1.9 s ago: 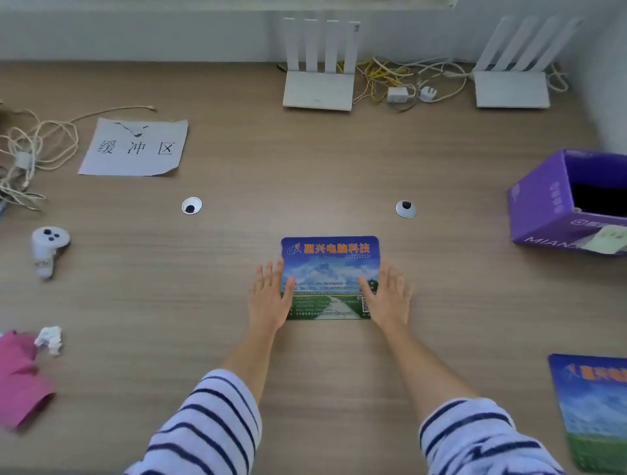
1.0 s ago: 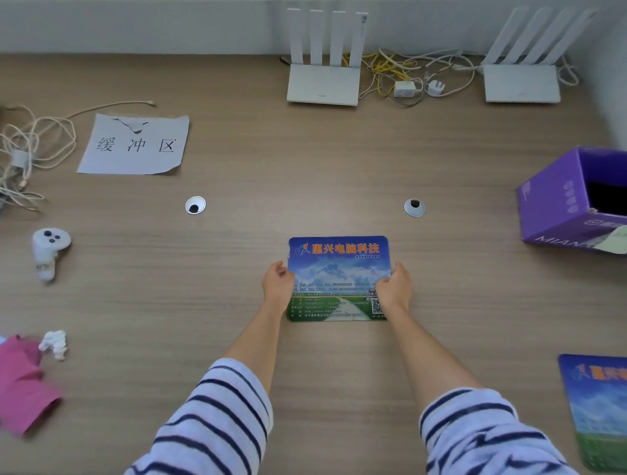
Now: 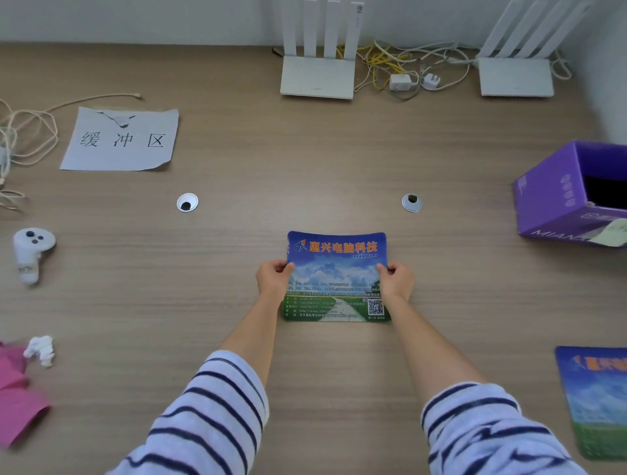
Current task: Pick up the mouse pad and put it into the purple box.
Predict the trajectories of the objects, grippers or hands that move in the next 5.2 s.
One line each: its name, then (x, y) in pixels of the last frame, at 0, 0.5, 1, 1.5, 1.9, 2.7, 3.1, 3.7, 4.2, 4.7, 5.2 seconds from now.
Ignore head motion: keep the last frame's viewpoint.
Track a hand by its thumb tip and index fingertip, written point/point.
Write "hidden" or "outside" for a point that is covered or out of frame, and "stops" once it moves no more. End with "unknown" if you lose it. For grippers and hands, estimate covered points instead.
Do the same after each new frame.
blue and green printed mouse pad: (336, 277) (339, 275) (358, 263) (462, 247) outside outside outside outside outside outside outside
left hand: (291, 265)/(288, 265) (288, 267)/(286, 267) (291, 252)/(284, 248) (361, 224)/(349, 216) (497, 213)/(470, 194) outside outside outside outside outside (607, 140)/(609, 131)
right hand: (378, 266)/(380, 273) (384, 266)/(386, 276) (421, 248)/(422, 260) (566, 243)/(572, 244) outside outside outside outside outside outside outside

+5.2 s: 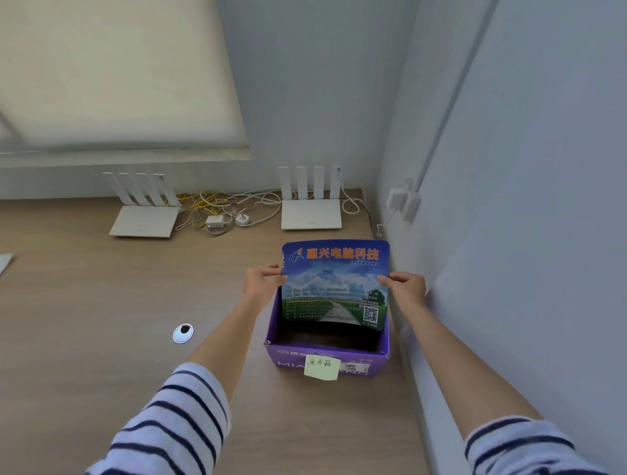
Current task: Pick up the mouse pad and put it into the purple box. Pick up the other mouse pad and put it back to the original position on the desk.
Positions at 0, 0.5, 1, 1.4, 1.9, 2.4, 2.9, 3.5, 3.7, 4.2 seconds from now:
blue and green printed mouse pad: (334, 285) (332, 294) (332, 319) stops
left hand: (290, 281)/(288, 274) (286, 286)/(278, 278) (290, 276)/(252, 249) (284, 286)/(241, 228) (241, 379)/(213, 288) outside/(199, 440) outside outside outside outside
right hand: (379, 279)/(388, 276) (375, 290)/(381, 286) (369, 268)/(402, 252) (329, 282)/(364, 229) (294, 355)/(334, 285) outside/(367, 429) outside outside outside outside

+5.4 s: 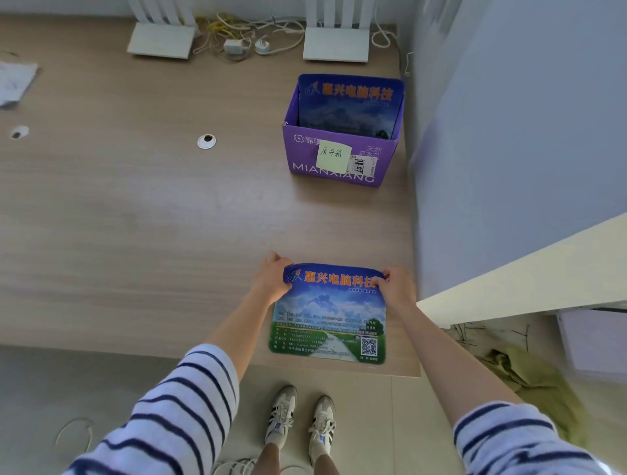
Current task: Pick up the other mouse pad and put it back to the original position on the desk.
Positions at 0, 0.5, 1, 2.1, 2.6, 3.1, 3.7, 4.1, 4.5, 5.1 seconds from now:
blue and green printed mouse pad: (330, 311) (331, 310) (336, 312) (146, 188) outside outside outside outside (40, 212) (100, 209)
left hand: (285, 283)/(293, 273) (287, 277)/(284, 281) (287, 296)/(284, 299) (38, 190)/(42, 185) outside outside outside outside outside (51, 192)/(54, 193)
right hand: (372, 279)/(379, 287) (373, 277)/(380, 281) (373, 276)/(376, 275) (218, 117)/(236, 115) (21, 98)/(57, 97) (1, 92)/(24, 92) (13, 114)/(31, 116) (23, 151)/(43, 151) (56, 186)/(71, 189) (120, 176)/(135, 178)

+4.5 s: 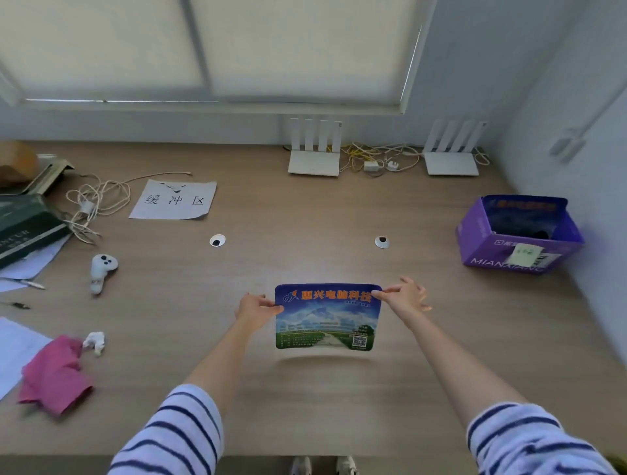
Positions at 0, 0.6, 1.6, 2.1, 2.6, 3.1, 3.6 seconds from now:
blue and green printed mouse pad: (327, 316) (324, 304) stops
left hand: (283, 312)/(279, 309) (289, 294)/(284, 295) (293, 316)/(288, 280) (290, 320)/(288, 280) (299, 320)/(287, 274) (294, 327)/(275, 306) (285, 325)/(286, 307)
right hand: (369, 295)/(379, 296) (359, 278)/(365, 279) (354, 319)/(354, 279) (357, 321)/(354, 278) (340, 320)/(359, 278) (350, 329)/(362, 321) (355, 328)/(363, 324)

